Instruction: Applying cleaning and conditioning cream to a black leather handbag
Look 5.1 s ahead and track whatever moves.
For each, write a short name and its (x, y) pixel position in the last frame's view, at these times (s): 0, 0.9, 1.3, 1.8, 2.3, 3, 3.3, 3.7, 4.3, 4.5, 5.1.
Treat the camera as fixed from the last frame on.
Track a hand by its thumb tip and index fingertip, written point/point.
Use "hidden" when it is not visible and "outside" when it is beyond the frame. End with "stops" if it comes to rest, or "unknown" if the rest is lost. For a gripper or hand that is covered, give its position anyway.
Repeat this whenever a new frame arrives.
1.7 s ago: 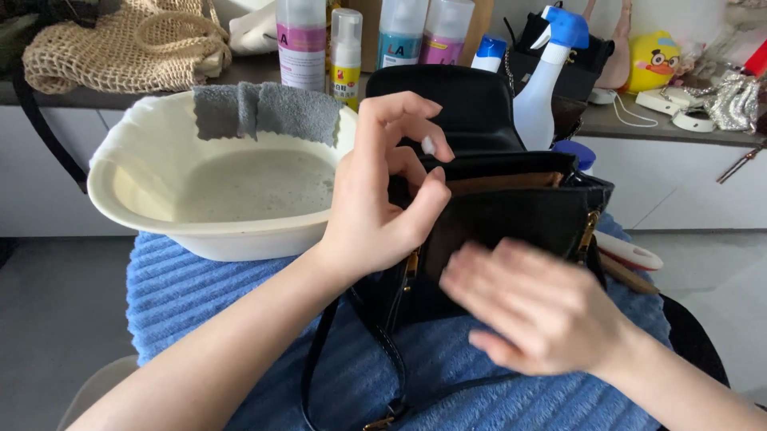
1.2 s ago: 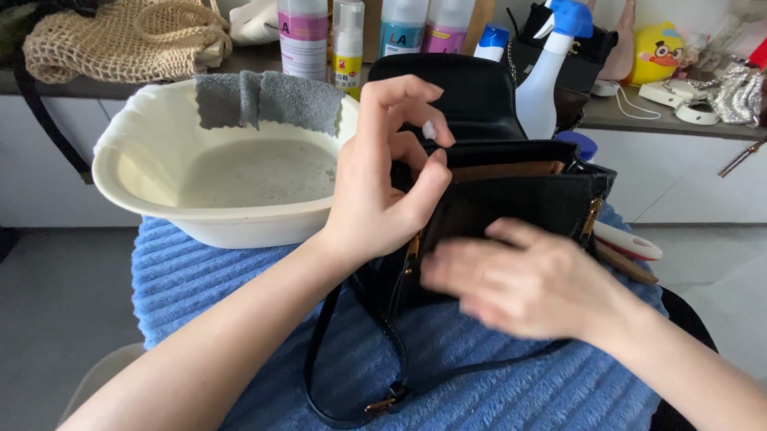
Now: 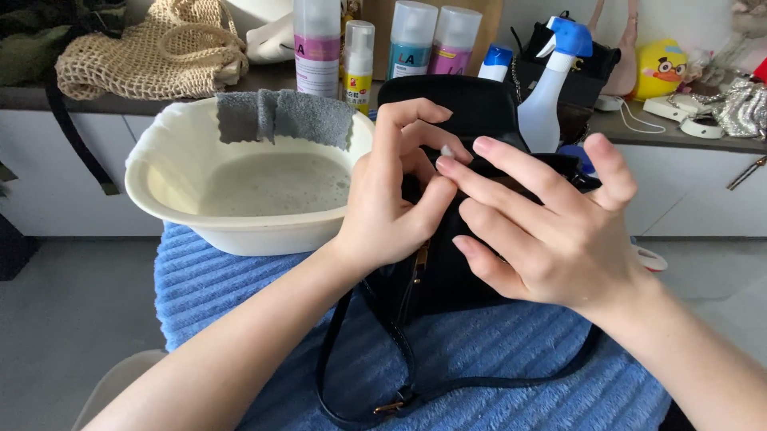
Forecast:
right hand: (458, 235)/(462, 199) (576, 277)/(560, 255) (534, 286)/(521, 249) (538, 304)/(519, 273) (529, 258)/(526, 214) (487, 290)/(518, 200) (464, 310)/(541, 209) (476, 287)/(544, 192) (492, 314)/(500, 227) (493, 297)/(484, 222) (405, 389)/(441, 265)

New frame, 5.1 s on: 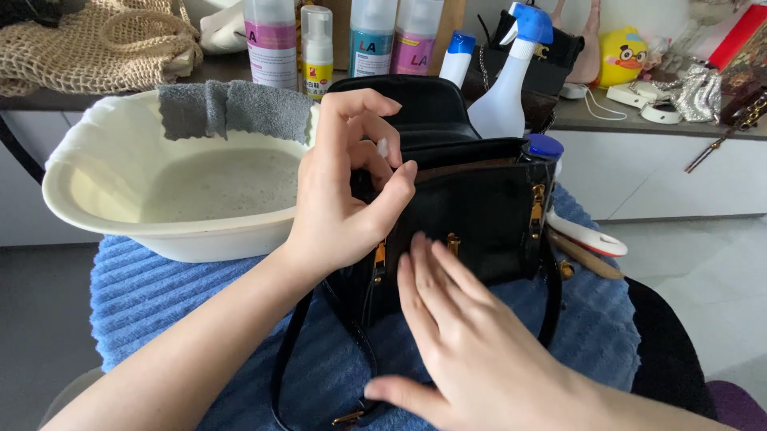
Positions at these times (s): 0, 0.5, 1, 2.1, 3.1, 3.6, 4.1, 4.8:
right hand: (365, 392)/(398, 261) (365, 317)/(431, 219) (352, 368)/(402, 249) (391, 396)/(404, 290) (404, 387)/(405, 288) (413, 387)/(410, 292) (454, 339)/(487, 259) (407, 382)/(419, 280)

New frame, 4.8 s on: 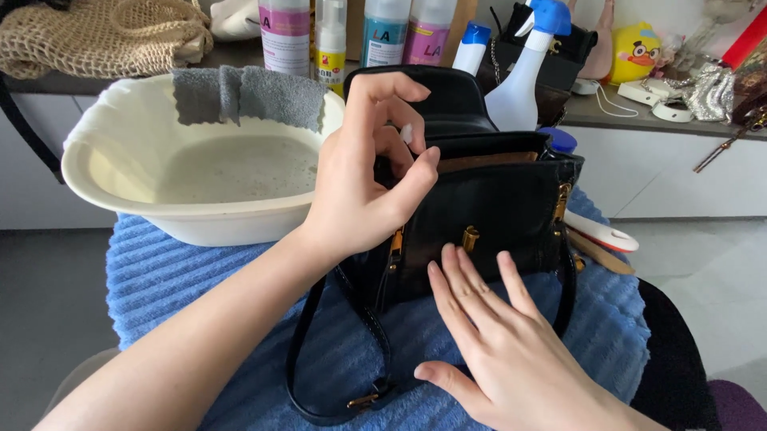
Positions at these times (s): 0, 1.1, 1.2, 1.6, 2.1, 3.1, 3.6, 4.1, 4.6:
black leather handbag: (463, 200) (472, 210) (474, 210) (478, 214) (480, 210) (494, 188) (494, 183) (489, 181) (482, 180)
left hand: (434, 154)/(414, 103) (438, 155)/(417, 105) (439, 152)/(420, 106) (437, 154)/(420, 102) (427, 136)/(419, 95) (426, 124)/(416, 93) (423, 124)/(410, 93) stops
right hand: (415, 371)/(430, 270) (419, 346)/(411, 269) (430, 320)/(433, 243) (417, 367)/(387, 321) (408, 338)/(404, 254) (437, 371)/(402, 287) (536, 343)/(505, 263) (499, 329)/(474, 251) (485, 251)/(497, 165)

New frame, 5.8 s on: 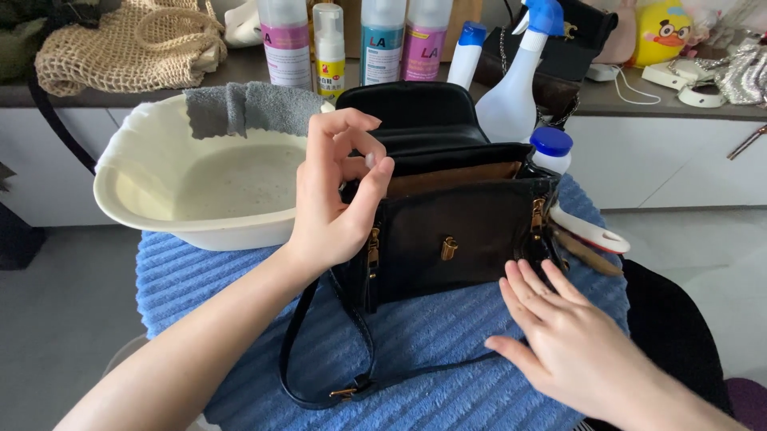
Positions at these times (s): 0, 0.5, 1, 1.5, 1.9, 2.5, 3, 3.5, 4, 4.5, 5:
black leather handbag: (443, 208) (439, 204) (443, 213) (430, 209) (433, 210) (421, 210) (413, 217) (462, 259) (459, 280) (473, 274) (455, 268)
left hand: (386, 161)/(369, 130) (383, 158)/(367, 129) (383, 161)/(370, 131) (353, 149)/(357, 120) (361, 144)/(361, 120) (350, 139)/(352, 113) (309, 138)/(307, 95) (322, 150)/(322, 104) (362, 172)/(350, 127) (407, 199)/(394, 161) (411, 203)/(403, 163)
right hand: (489, 349)/(496, 281) (498, 265)/(540, 187) (523, 285)/(523, 254) (356, 318)/(347, 242) (346, 326)/(342, 288) (347, 296)/(362, 293) (388, 209)/(434, 219) (419, 159)/(484, 193) (438, 238)/(415, 173) (475, 383)/(454, 296) (522, 275)/(516, 214)

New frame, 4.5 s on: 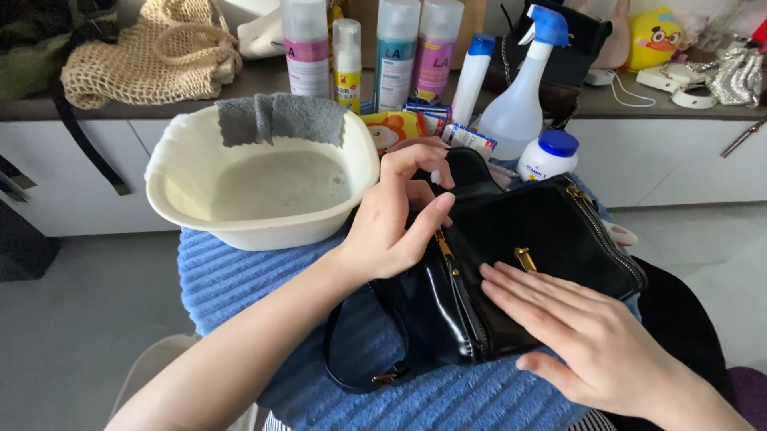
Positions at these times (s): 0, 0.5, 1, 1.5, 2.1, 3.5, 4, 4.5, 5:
black leather handbag: (509, 261) (490, 258) (492, 248) (496, 243) (492, 244) (469, 236) stops
left hand: (447, 196)/(435, 163) (448, 201)/(441, 165) (440, 198)/(442, 163) (445, 201)/(439, 164) (444, 197)/(439, 162) (436, 228)/(422, 163) (441, 229)/(414, 165) (437, 226)/(415, 164) (442, 226)/(414, 157)
right hand: (510, 361)/(487, 284) (543, 266)/(535, 211) (456, 215)/(441, 212) (480, 172)/(471, 183) (534, 308)/(524, 243) (463, 235)/(498, 238) (523, 207)/(483, 197) (536, 185)/(510, 183) (536, 185)/(504, 180)

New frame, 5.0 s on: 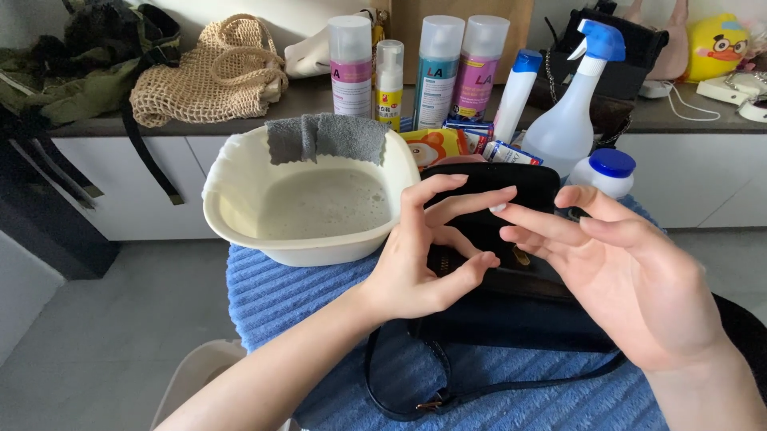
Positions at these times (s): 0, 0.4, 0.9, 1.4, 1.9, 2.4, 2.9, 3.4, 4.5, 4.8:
black leather handbag: (520, 267) (521, 269) (524, 269) (526, 285) (524, 287) (520, 288) stops
left hand: (491, 256)/(464, 187) (488, 254)/(459, 184) (471, 223)/(442, 173) (451, 209)/(441, 172) (436, 207)/(439, 174) (440, 212)/(443, 177) stops
right hand: (596, 217)/(559, 209) (600, 219)/(565, 209) (495, 359)/(488, 341) (485, 349)/(458, 314) (465, 339)/(439, 304) (453, 345)/(428, 311) (457, 357)/(435, 319) (448, 330)/(437, 279) (468, 337)/(442, 305) (452, 359)/(427, 324)

